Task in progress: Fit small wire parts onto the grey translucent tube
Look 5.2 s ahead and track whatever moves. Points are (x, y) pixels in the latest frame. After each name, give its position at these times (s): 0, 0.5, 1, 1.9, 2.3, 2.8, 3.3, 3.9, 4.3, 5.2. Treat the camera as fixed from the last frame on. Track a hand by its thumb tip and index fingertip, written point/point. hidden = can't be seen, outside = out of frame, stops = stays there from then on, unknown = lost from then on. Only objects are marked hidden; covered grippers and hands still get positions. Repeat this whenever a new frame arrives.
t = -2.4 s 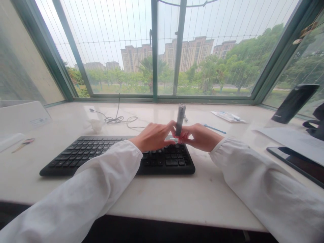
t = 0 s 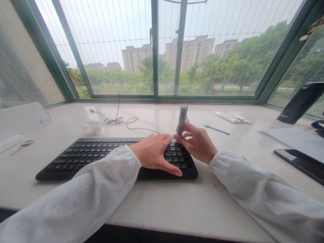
grey translucent tube tool with wire tip: (182, 119) (181, 120) (180, 121) (184, 124) (185, 124) (184, 117) (184, 117) (193, 115) (190, 119) (190, 119)
left hand: (181, 176)/(175, 141) (181, 176)/(176, 140) (181, 176)/(175, 142) (181, 176)/(175, 141) (181, 176)/(176, 142) (181, 176)/(174, 139) (181, 176)/(175, 139) (172, 133)/(172, 136) (169, 134)/(171, 138) (171, 137)/(173, 141)
right hand: (175, 135)/(177, 134) (174, 136)/(178, 134) (174, 137)/(178, 135) (175, 138)/(178, 135) (176, 139)/(178, 136) (175, 131)/(180, 130) (175, 133)/(179, 131) (177, 127)/(182, 126) (176, 130)/(180, 130) (176, 134)/(180, 132)

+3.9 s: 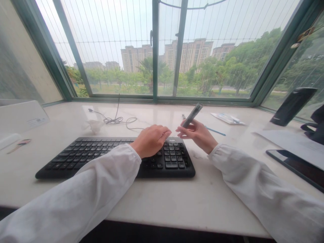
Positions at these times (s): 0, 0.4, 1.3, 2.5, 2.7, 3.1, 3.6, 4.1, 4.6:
grey translucent tube tool with wire tip: (192, 116) (189, 120) (189, 120) (184, 119) (183, 119) (179, 118) (176, 118) (179, 122) (181, 122)
left hand: (171, 133)/(172, 136) (168, 134)/(170, 138) (170, 137)/(173, 141) (174, 140)/(173, 142) (175, 139)/(172, 141) (174, 139)/(174, 142) (174, 139)/(171, 142) (175, 139)/(172, 143) (184, 171)/(176, 145)
right hand: (177, 128)/(182, 126) (176, 131)/(179, 131) (175, 134)/(179, 133) (174, 135)/(177, 135) (174, 135)/(177, 135) (173, 135)/(177, 138) (171, 135)/(181, 139) (174, 140)/(176, 139) (175, 138)/(175, 133)

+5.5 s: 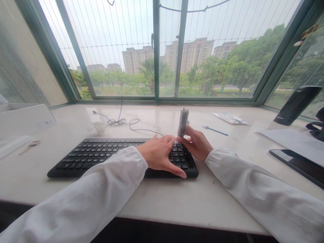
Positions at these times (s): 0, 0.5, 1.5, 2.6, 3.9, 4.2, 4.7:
grey translucent tube tool with wire tip: (183, 123) (184, 121) (182, 122) (185, 120) (174, 119) stops
left hand: (185, 178)/(179, 142) (186, 178)/(178, 142) (185, 178)/(178, 142) (186, 155)/(178, 139) (179, 125)/(174, 127) stops

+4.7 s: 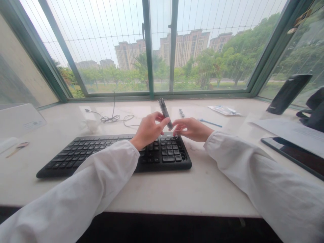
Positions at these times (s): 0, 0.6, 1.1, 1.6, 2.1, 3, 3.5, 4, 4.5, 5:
grey translucent tube tool with wire tip: (166, 114) (166, 115) (166, 115) (167, 114) (176, 118) (169, 113) stops
left hand: (170, 119)/(167, 122) (170, 118)/(166, 122) (170, 119)/(166, 122) (171, 120)/(168, 122) (173, 120)/(171, 132) (177, 129)/(172, 131) (177, 129)/(171, 133) (176, 130)/(172, 133) (176, 133)/(176, 134) (176, 133)/(176, 136)
right hand: (174, 134)/(171, 132) (174, 134)/(170, 133) (174, 134)/(170, 133) (175, 136)/(174, 136) (176, 139)/(175, 140) (177, 137)/(177, 133) (174, 135)/(177, 134) (175, 133)/(177, 135) (176, 135)/(174, 137) (175, 135)/(174, 137)

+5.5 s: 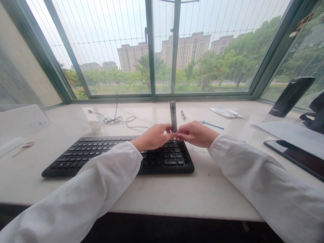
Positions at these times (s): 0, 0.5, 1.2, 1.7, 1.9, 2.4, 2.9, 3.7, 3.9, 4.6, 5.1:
grey translucent tube tool with wire tip: (174, 116) (175, 116) (178, 120) (180, 121) (191, 124) (198, 111) (194, 106) (181, 114) (183, 112) (184, 113) (205, 101)
left hand: (179, 134)/(177, 137) (177, 136)/(178, 135) (177, 145)/(174, 135) (181, 169)/(177, 140) (181, 170)/(175, 138) (181, 169)/(173, 140) (182, 149)/(181, 141) (179, 134)/(173, 133) (178, 135)/(173, 133) (177, 134)/(175, 130) (172, 132)/(171, 130)
right hand: (176, 136)/(179, 141) (178, 133)/(174, 127) (174, 138)/(174, 129) (175, 140)/(174, 137) (177, 134)/(179, 131) (179, 126)/(183, 126) (186, 116)/(189, 123) (177, 131)/(186, 130) (177, 134)/(187, 128) (178, 133)/(188, 128) (196, 107)/(196, 118)

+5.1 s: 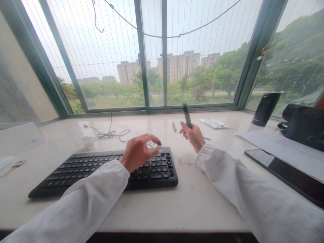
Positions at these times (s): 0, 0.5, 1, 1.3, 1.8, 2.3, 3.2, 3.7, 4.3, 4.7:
small black keycap: (159, 144) (164, 129) (167, 123) (167, 123) (166, 123) hidden hidden (168, 121) (178, 123) (178, 126)
left hand: (159, 146)/(158, 143) (166, 124)/(164, 123) (170, 125)/(169, 123) stops
right hand: (180, 122)/(182, 132) (187, 120)/(186, 134) (186, 122)/(185, 135) (186, 122)/(186, 135) (186, 120)/(186, 135) (186, 120)/(186, 134) (186, 121)/(186, 134) (187, 120)/(187, 134) (180, 124)/(187, 127) (181, 124)/(186, 127)

